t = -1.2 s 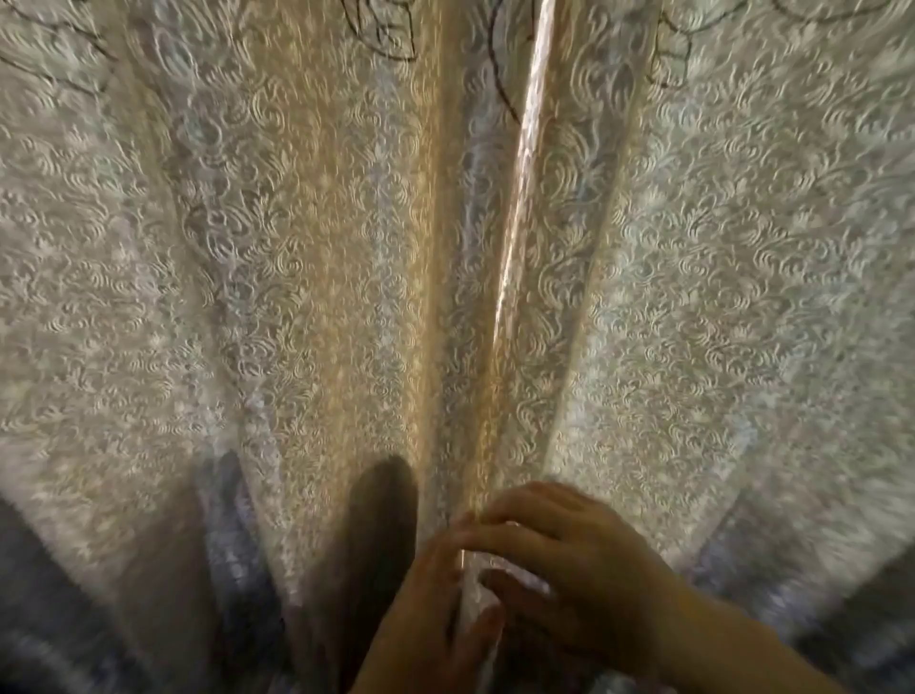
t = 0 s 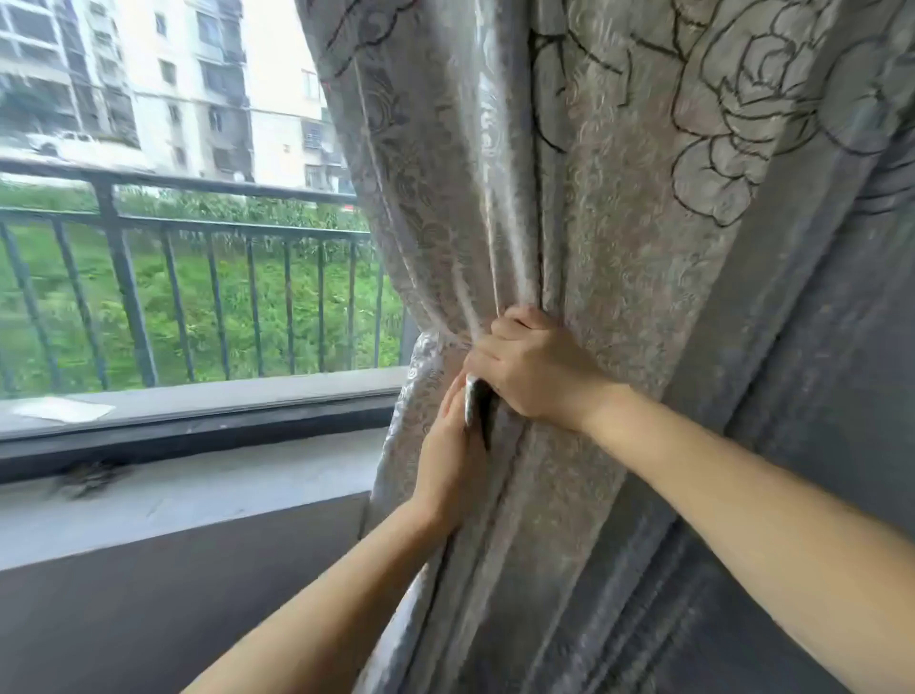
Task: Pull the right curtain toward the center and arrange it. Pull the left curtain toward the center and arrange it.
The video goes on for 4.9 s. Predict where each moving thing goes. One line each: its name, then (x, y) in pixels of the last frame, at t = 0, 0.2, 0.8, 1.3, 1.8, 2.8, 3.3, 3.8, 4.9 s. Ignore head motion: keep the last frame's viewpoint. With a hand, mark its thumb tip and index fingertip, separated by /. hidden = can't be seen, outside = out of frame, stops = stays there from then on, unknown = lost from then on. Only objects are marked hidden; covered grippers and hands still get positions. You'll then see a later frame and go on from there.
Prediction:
silver floral curtain: (572, 301) (619, 292) (833, 287) (833, 295) (700, 345) (513, 688) stops
left hand: (491, 399)/(490, 363) (590, 382)/(598, 349) (795, 362)/(805, 338) (837, 368)/(844, 345) (701, 425)/(698, 410) outside outside outside unknown
right hand: (497, 358)/(490, 372) (607, 346)/(595, 355) (839, 338)/(825, 345) (876, 344)/(869, 352) (761, 403)/(738, 374) outside outside outside unknown

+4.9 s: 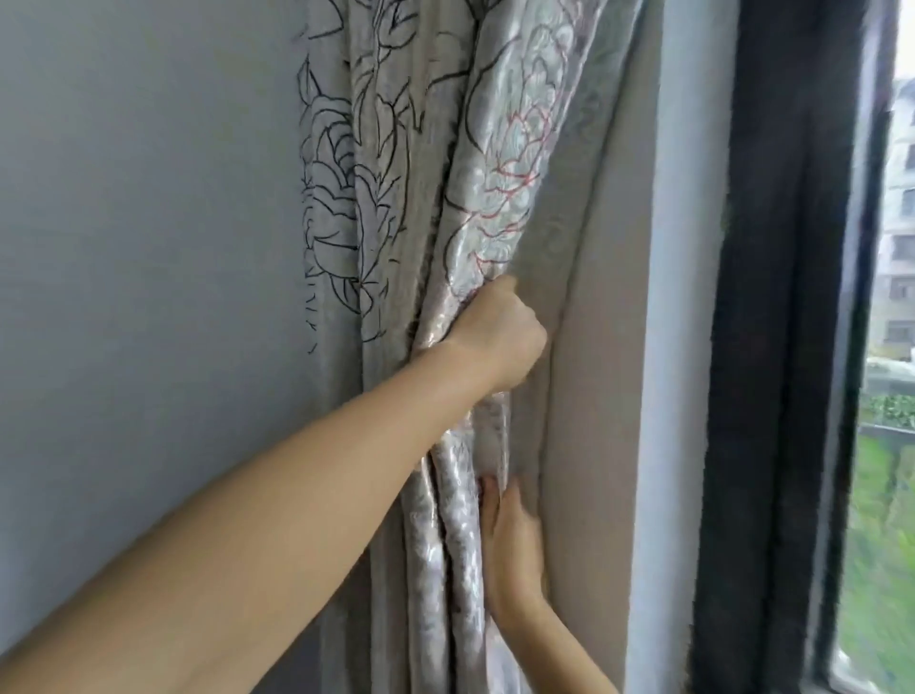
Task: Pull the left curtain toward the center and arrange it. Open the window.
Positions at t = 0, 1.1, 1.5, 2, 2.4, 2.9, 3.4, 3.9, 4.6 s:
silver floral curtain: (429, 301) (292, 343) (334, 397) (334, 397) (334, 397) (334, 397) hidden hidden hidden
dark-framed casement window with handle: (875, 358) (875, 358) (875, 358) (875, 358) (875, 358) (875, 358) (875, 358) outside outside
left hand: (510, 349)/(506, 359) (400, 336)/(384, 355) (438, 493)/(449, 502) outside outside unknown
right hand: (480, 479)/(469, 482) (380, 441)/(389, 426) (476, 583)/(483, 553) outside unknown

